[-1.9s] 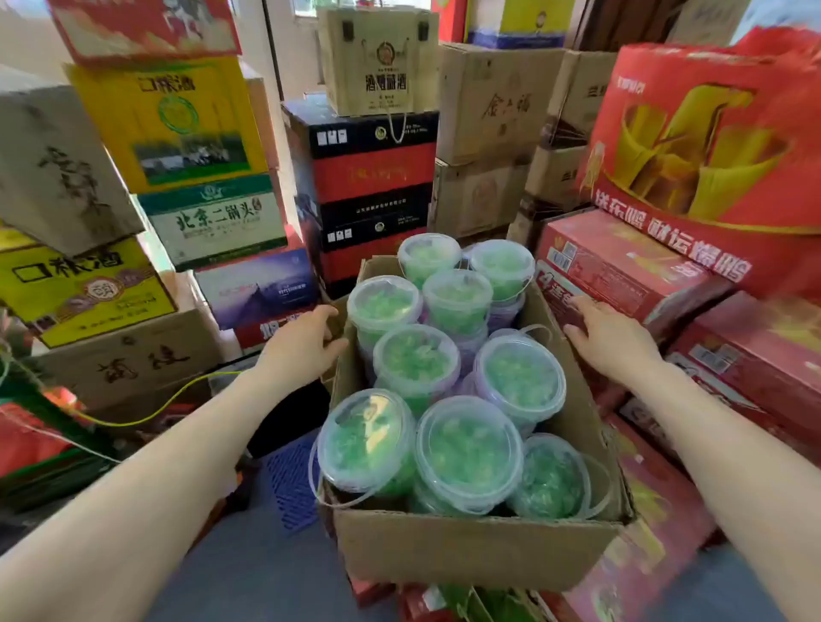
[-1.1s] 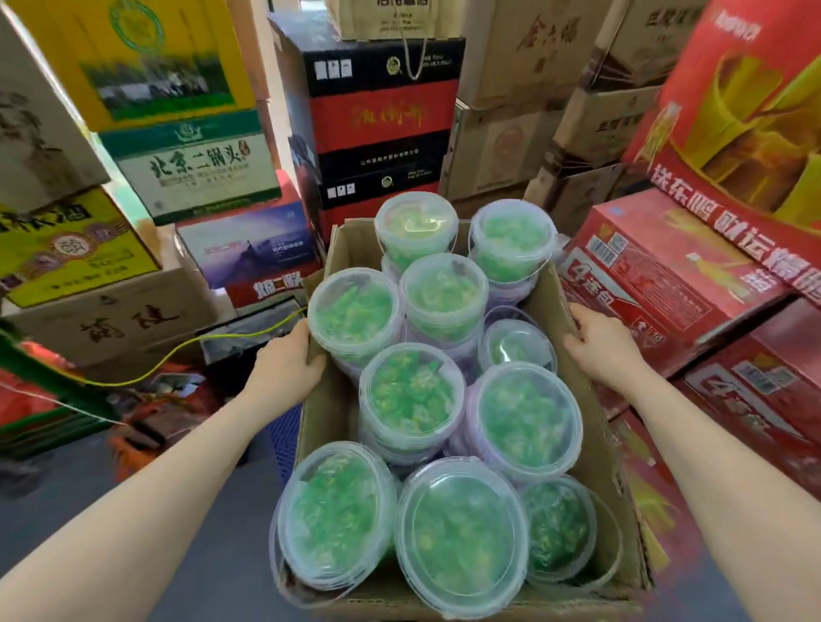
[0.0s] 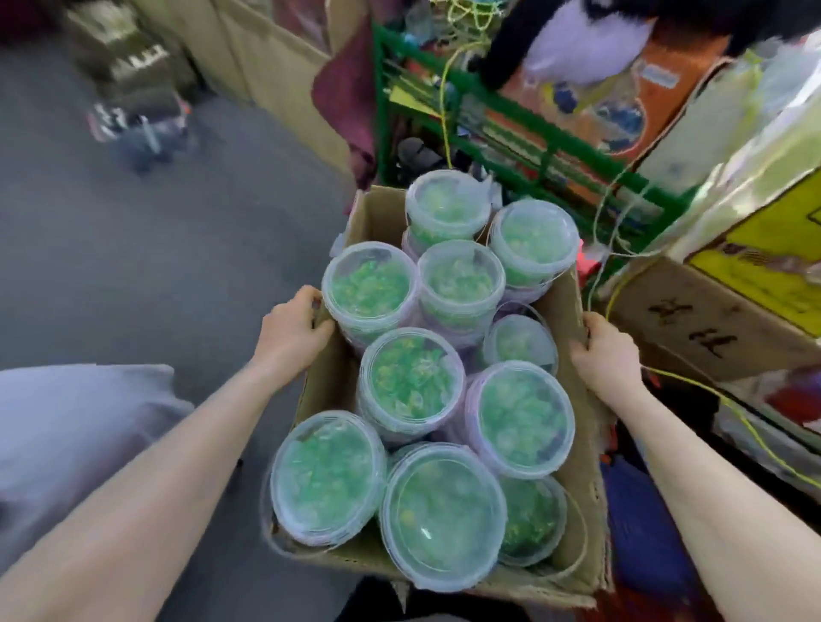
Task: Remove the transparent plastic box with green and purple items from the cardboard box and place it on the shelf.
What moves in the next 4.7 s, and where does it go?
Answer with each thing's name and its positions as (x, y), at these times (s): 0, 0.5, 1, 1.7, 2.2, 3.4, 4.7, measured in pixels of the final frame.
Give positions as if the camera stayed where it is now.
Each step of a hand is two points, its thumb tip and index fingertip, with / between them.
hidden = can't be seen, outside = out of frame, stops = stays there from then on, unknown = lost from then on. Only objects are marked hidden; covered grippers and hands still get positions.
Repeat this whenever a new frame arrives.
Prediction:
open cardboard box: (443, 404) (279, 240) (128, 149) outside outside outside outside
clear tub of green pods: (371, 286) (164, 185) outside outside outside outside outside
clear tub of green pods: (459, 282) (223, 136) (41, 47) outside outside outside outside
clear tub of green pods: (410, 378) (234, 227) (71, 130) outside outside outside outside
clear tub of green pods: (534, 241) (285, 106) (121, 39) outside outside outside outside
clear tub of green pods: (521, 418) (305, 202) (130, 94) outside outside outside outside
clear tub of green pods: (448, 207) (188, 91) (3, 14) outside outside outside outside
clear tub of green pods: (444, 516) (290, 297) (130, 174) outside outside outside outside
clear tub of green pods: (328, 477) (193, 316) (43, 198) outside outside outside outside
left hand: (331, 315)/(323, 299) (135, 201)/(123, 197) outside outside outside outside outside
right hand: (573, 343)/(576, 321) (335, 149)/(333, 135) (164, 54)/(161, 47) outside outside outside outside

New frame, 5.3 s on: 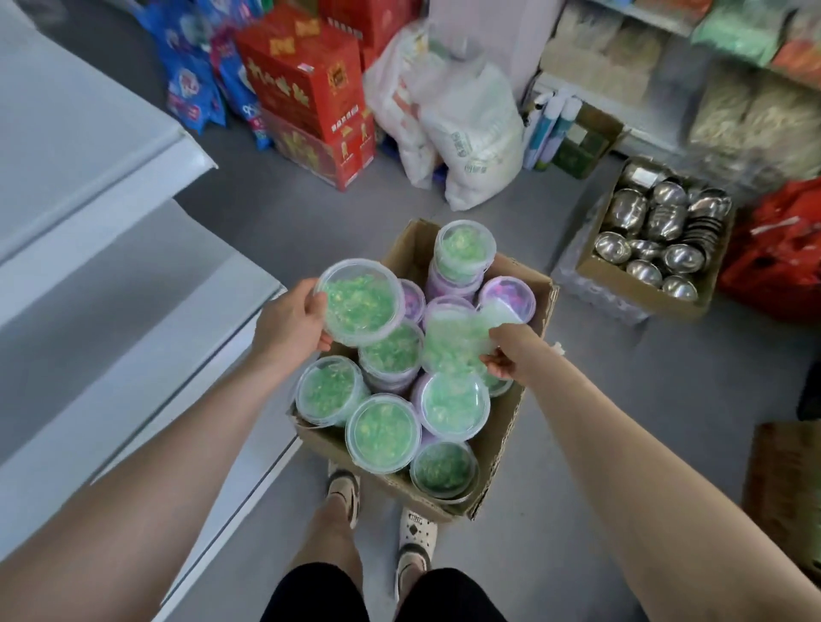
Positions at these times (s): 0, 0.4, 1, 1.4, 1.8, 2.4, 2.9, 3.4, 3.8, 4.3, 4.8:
clear tub of green pods: (359, 303) (350, 326) (283, 255) (14, 206) outside outside outside outside (36, 103) outside outside
clear tub of green pods: (455, 339) (430, 320) (405, 147) (61, 77) outside outside outside outside outside stops
left hand: (318, 290)/(328, 288) (306, 320)/(317, 316) (130, 250)/(168, 253) outside outside outside outside outside outside outside (154, 272)/(153, 219)
right hand: (489, 336)/(487, 342) (466, 320)/(456, 323) (462, 140)/(464, 136) (70, 27)/(134, 85) outside outside outside outside outside outside (354, 243)/(327, 192)

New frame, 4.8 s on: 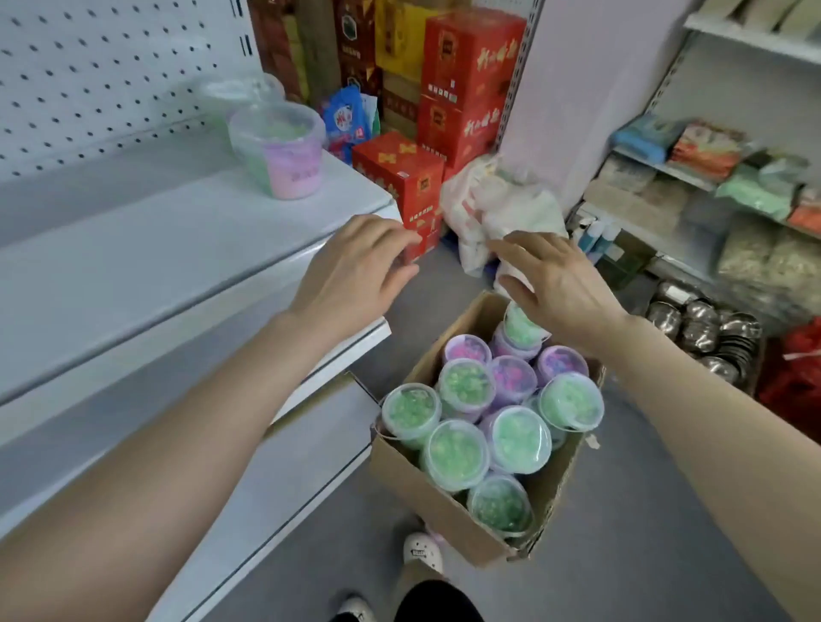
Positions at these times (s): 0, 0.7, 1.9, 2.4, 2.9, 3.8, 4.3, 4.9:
clear tub of green pods: (280, 149) (280, 149) (280, 149) (280, 149) (280, 149) (280, 149) (263, 149) (270, 141)
clear tub of green pods: (466, 387) (468, 387) (424, 396) (303, 348) (187, 240) (175, 219) (142, 174) (149, 161)
clear tub of green pods: (571, 403) (565, 412) (510, 344) (439, 221) (349, 189) (330, 191) (335, 185) (335, 185)
left hand: (412, 266)/(412, 239) (469, 383)/(463, 360) (397, 372)/(398, 368) (217, 332)/(236, 316) (61, 221)/(103, 245) (187, 249)/(153, 218) (121, 193)/(106, 162) (125, 172)/(112, 141)
right hand: (509, 275)/(497, 243) (595, 393)/(583, 369) (561, 335)/(557, 335) (506, 209)/(483, 216) (388, 152)/(375, 153) (275, 130)/(270, 106) (223, 130)/(247, 88) (227, 118)/(249, 90)

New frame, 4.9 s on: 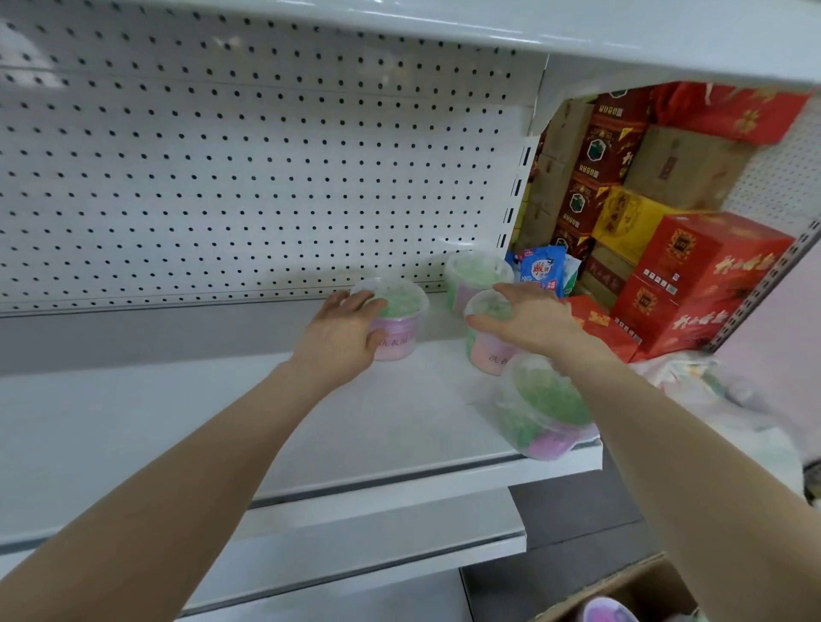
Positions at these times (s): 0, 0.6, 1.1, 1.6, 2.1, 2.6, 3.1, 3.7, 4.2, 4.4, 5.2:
clear tub of green pods: (391, 317) (403, 295) (401, 286) stops
clear tub of green pods: outside outside outside outside outside outside outside outside outside outside (308, 451)
clear tub of green pods: outside outside outside outside outside outside outside outside (506, 568) (418, 433) (413, 352)
left hand: (375, 334)/(378, 307) (389, 306)/(398, 285) (418, 367)/(427, 332) outside/(607, 620) outside outside outside outside outside/(282, 615) (233, 523)/(230, 531) (252, 387)/(240, 436)
right hand: (470, 317)/(494, 290) (479, 321)/(494, 302) (529, 399)/(545, 358) outside outside outside/(731, 598) outside outside (599, 538)/outside (494, 393)/(504, 441) (419, 366)/(419, 337)

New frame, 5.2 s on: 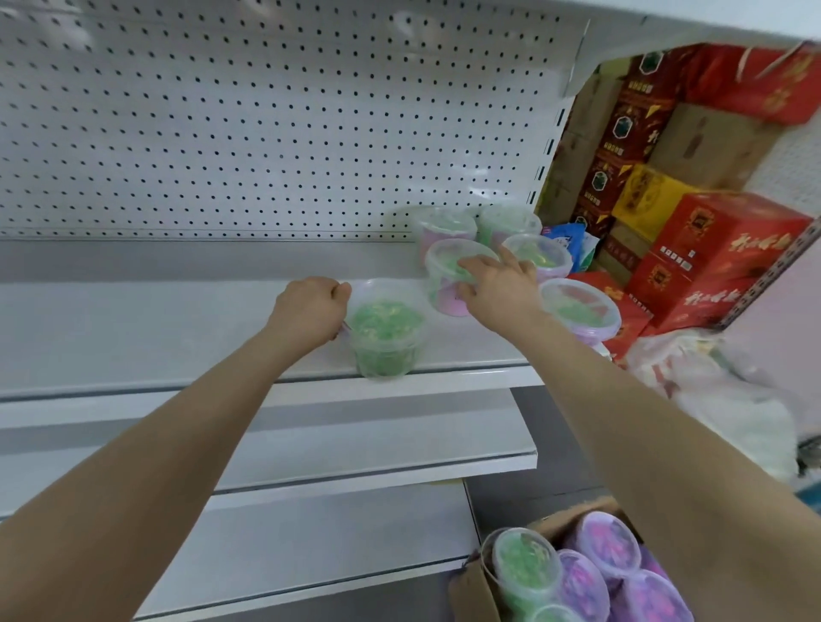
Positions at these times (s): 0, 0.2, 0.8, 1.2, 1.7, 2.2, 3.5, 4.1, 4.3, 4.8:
clear tub of green pods: (580, 314) (580, 314) (567, 321) (565, 319) (562, 316) (572, 307) stops
clear tub of green pods: (386, 328) (409, 327) (460, 333) (494, 331) (490, 321) (479, 323) stops
clear tub of green pods: outside outside outside outside outside outside outside outside (423, 590) (228, 411)
clear tub of green pods: (526, 566) (526, 566) (526, 566) (526, 566) (526, 566) (526, 566) (536, 557) (589, 551) (554, 526) (395, 357)
left hand: (340, 283)/(332, 318) (362, 284)/(360, 320) (418, 340)/(431, 308) (471, 350)/(467, 324) (477, 343)/(472, 307) (555, 485)/(555, 456) outside (461, 564)/(458, 561) (388, 531)/(389, 517) (155, 360)/(189, 369)
right hand: (464, 284)/(463, 264) (492, 277)/(489, 254) (570, 336)/(573, 309) (577, 333)/(572, 304) (579, 334)/(581, 305) (664, 520)/(658, 476) (563, 537)/(558, 540) (641, 533)/(636, 537) (610, 498)/(600, 501) (456, 305)/(449, 337)

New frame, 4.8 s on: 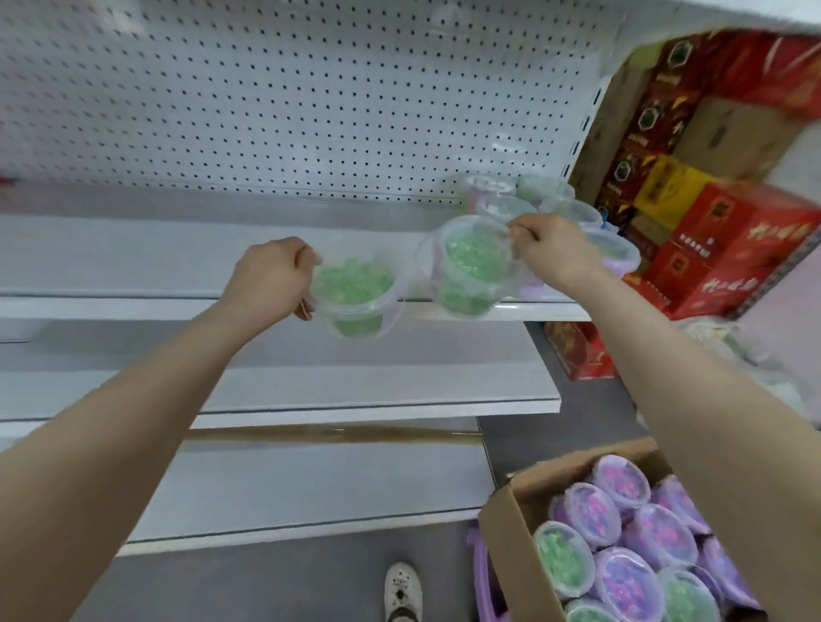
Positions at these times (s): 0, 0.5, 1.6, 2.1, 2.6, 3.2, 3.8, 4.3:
clear tub of green pods: (355, 290) (341, 237) (354, 236) (396, 229) (417, 226) (432, 232) (422, 222) (422, 222)
clear tub of green pods: (472, 264) (422, 234) (416, 196) (425, 180) (425, 180) (425, 180) (425, 180) hidden
left hand: (303, 251)/(320, 265) (299, 212)/(309, 222) (360, 220)/(332, 202) (396, 216)/(384, 198) (423, 220)/(428, 202) (438, 227)/(440, 210) (482, 244)/(487, 228) (592, 444)/(602, 430)
right hand: (518, 229)/(512, 253) (447, 199)/(434, 202) (439, 198)/(425, 188) (477, 183)/(456, 171) (487, 213)/(498, 209) (490, 211)/(500, 211) (552, 255)/(556, 225) (685, 497)/(684, 474)

